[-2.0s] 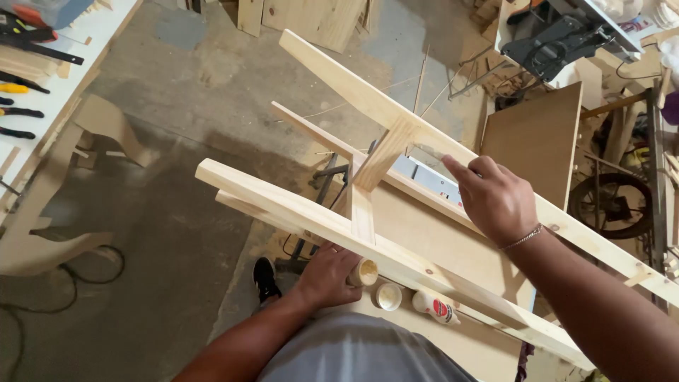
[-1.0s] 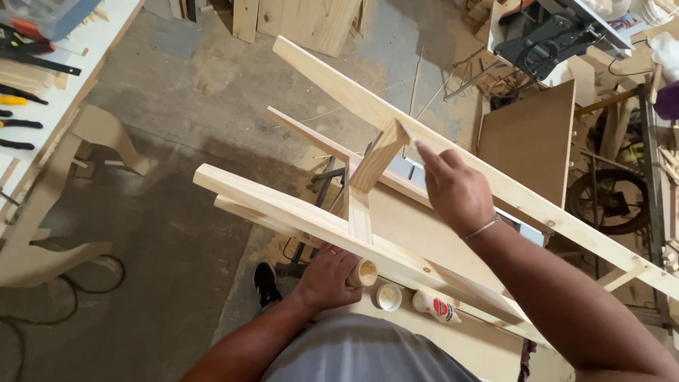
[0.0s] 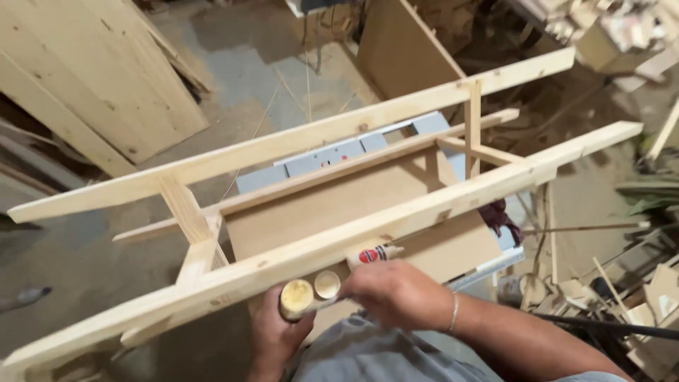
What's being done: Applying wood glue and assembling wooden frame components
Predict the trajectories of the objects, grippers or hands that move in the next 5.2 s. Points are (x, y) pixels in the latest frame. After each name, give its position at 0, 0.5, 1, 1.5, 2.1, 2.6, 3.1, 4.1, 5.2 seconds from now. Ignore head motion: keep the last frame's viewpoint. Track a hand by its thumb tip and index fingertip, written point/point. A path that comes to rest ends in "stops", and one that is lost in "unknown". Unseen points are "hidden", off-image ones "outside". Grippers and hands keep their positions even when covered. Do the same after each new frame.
knife with teal handle: (327, 302) (450, 289) (485, 275) (518, 249) (568, 207) (568, 203) (564, 162) (498, 87) (506, 133)
small jar of yellow wood filler: (297, 299) (413, 292) (443, 268) (482, 248) (518, 220) (508, 214) (511, 221) (489, 213) (474, 213)
left hand: (312, 311)/(291, 286) (413, 298)/(408, 273) (445, 278)/(441, 249) (475, 259)/(477, 227) (531, 236)/(507, 204) (526, 228)/(494, 202) (527, 235)/(499, 207) (510, 216)/(469, 202) (494, 218)/(456, 199)
right hand: (352, 295)/(340, 298) (478, 285)/(472, 288) (506, 275)/(494, 272) (545, 247)/(531, 247) (590, 202)/(577, 201) (596, 198)/(576, 195) (585, 164)/(563, 159) (519, 93)/(502, 88) (522, 121)/(504, 130)

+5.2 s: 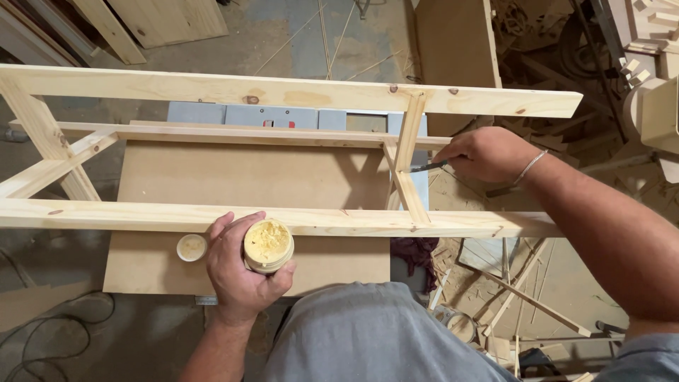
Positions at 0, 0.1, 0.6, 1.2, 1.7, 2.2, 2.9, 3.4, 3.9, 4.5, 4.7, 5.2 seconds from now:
knife with teal handle: (433, 166) (432, 167) (439, 161) (441, 102) (446, 101) (444, 101) (448, 109) (441, 109) (446, 113) (444, 115) (446, 117) (448, 134)
right hand: (457, 159)/(434, 161) (455, 161)/(436, 162) (459, 158)/(445, 159) (477, 119)/(452, 104) (479, 123)/(455, 104) (477, 124)/(455, 105) (482, 128)/(459, 114) (475, 133)/(451, 114) (476, 136)/(456, 121) (476, 139)/(453, 122) (481, 138)/(458, 123) (450, 157)/(447, 127)

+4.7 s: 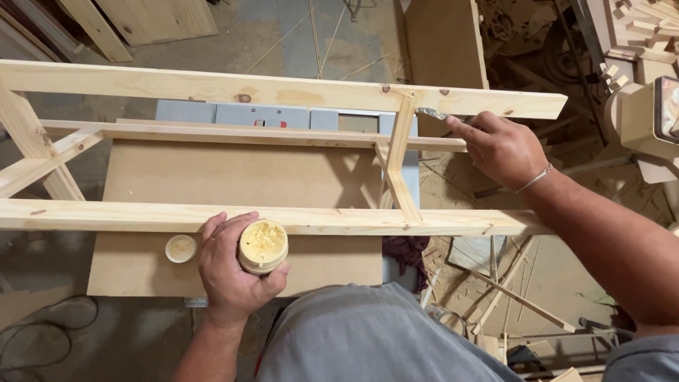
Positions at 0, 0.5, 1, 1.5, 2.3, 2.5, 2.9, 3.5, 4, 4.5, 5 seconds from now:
knife with teal handle: (437, 115) (439, 131) (483, 217) (437, 194) (410, 115) (412, 122) (411, 126) (414, 107) (406, 119) (410, 115) (418, 119)
small jar of yellow wood filler: (263, 245) (261, 245) (258, 248) (281, 238) stops
left hand: (284, 261)/(253, 223) (284, 262)/(251, 222) (279, 262)/(251, 222) (299, 258)/(274, 215) stops
right hand: (471, 136)/(449, 120) (441, 153)/(439, 124) (492, 237)/(485, 257) (434, 208)/(437, 183) (420, 148)/(415, 125) (427, 155)/(421, 133) (424, 157)/(418, 138) (423, 142)/(420, 120) (416, 151)/(414, 130) (422, 147)/(417, 126) (429, 153)/(426, 130)

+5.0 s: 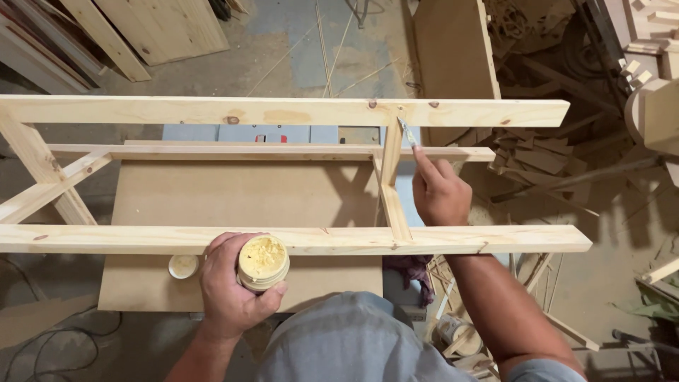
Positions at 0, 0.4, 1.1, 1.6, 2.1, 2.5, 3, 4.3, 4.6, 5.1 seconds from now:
knife with teal handle: (408, 135) (411, 136) (404, 142) (422, 145) (401, 140) (393, 140) (399, 132) (394, 132) (402, 126) (414, 138)
right hand: (422, 169)/(417, 147) (424, 165)/(418, 148) (422, 173)/(413, 154) (432, 175)/(428, 157) (416, 170)/(410, 152) (410, 172)/(403, 150) (412, 164)/(407, 145) (405, 163)/(403, 143) (416, 160)/(411, 139) (426, 169)/(420, 147)

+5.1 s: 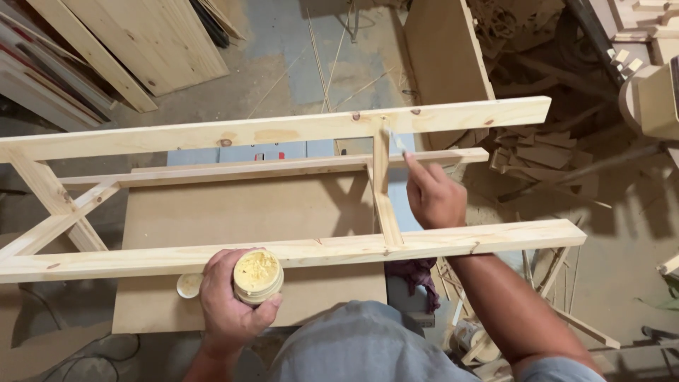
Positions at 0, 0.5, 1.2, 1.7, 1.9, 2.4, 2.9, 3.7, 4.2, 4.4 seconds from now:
knife with teal handle: (400, 144) (434, 185) (419, 318) (256, 347) (197, 365) (166, 353) (197, 337) (268, 334) (264, 342) (271, 344)
small jar of yellow wood filler: (257, 276) (256, 279) (276, 331) (204, 347) (166, 357) (150, 350) (189, 328) (199, 313) stops
white round jar lid: (190, 284) (190, 284) (190, 284) (190, 284) (190, 284) (190, 284) (190, 284) (190, 284) (184, 292) (166, 300)
left hand: (275, 296)/(252, 256) (275, 300)/(253, 260) (290, 350)/(268, 319) (214, 365)/(181, 339) (169, 376)/(143, 347) (150, 364)/(127, 336) (191, 348)/(175, 312) (185, 320)/(165, 279) (182, 309)/(181, 278) (164, 320)/(158, 293)
right hand: (414, 173)/(406, 153) (446, 220)/(440, 195) (428, 329)/(417, 316) (279, 365)/(261, 351) (207, 365)/(197, 371) (167, 353)/(170, 365) (210, 347)/(205, 341) (263, 348)/(269, 330) (257, 355)/(262, 336) (266, 356)/(270, 340)

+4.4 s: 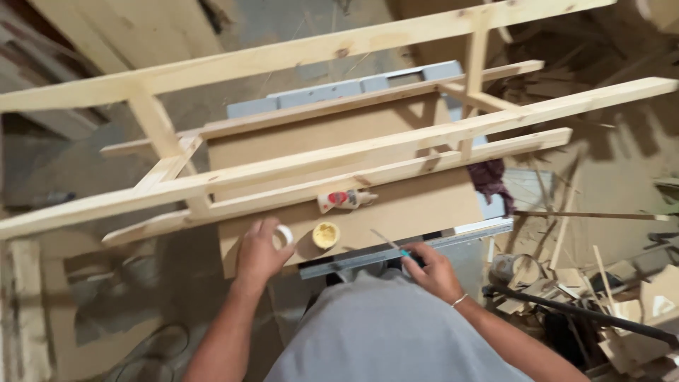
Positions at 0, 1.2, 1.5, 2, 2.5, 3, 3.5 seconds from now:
knife with teal handle: (400, 250) (409, 213) stops
small jar of yellow wood filler: (325, 237) (321, 241) (319, 245) (320, 270) (332, 291) (360, 333) (228, 368)
white round jar lid: (282, 236) (323, 233) (319, 239) (333, 263) (350, 283) (378, 305) (229, 342)
left hand: (293, 247)/(280, 226) (334, 250)/(311, 215) (333, 256)/(315, 224) (325, 293)/(319, 241) (358, 303)/(325, 267) (384, 345)/(347, 316) (247, 377)/(214, 367)
right hand: (402, 259)/(400, 245) (354, 239)/(347, 222) (323, 258)/(309, 232) (335, 291)/(310, 252) (349, 294)/(336, 265) (370, 312)/(348, 308) (283, 381)/(254, 346)

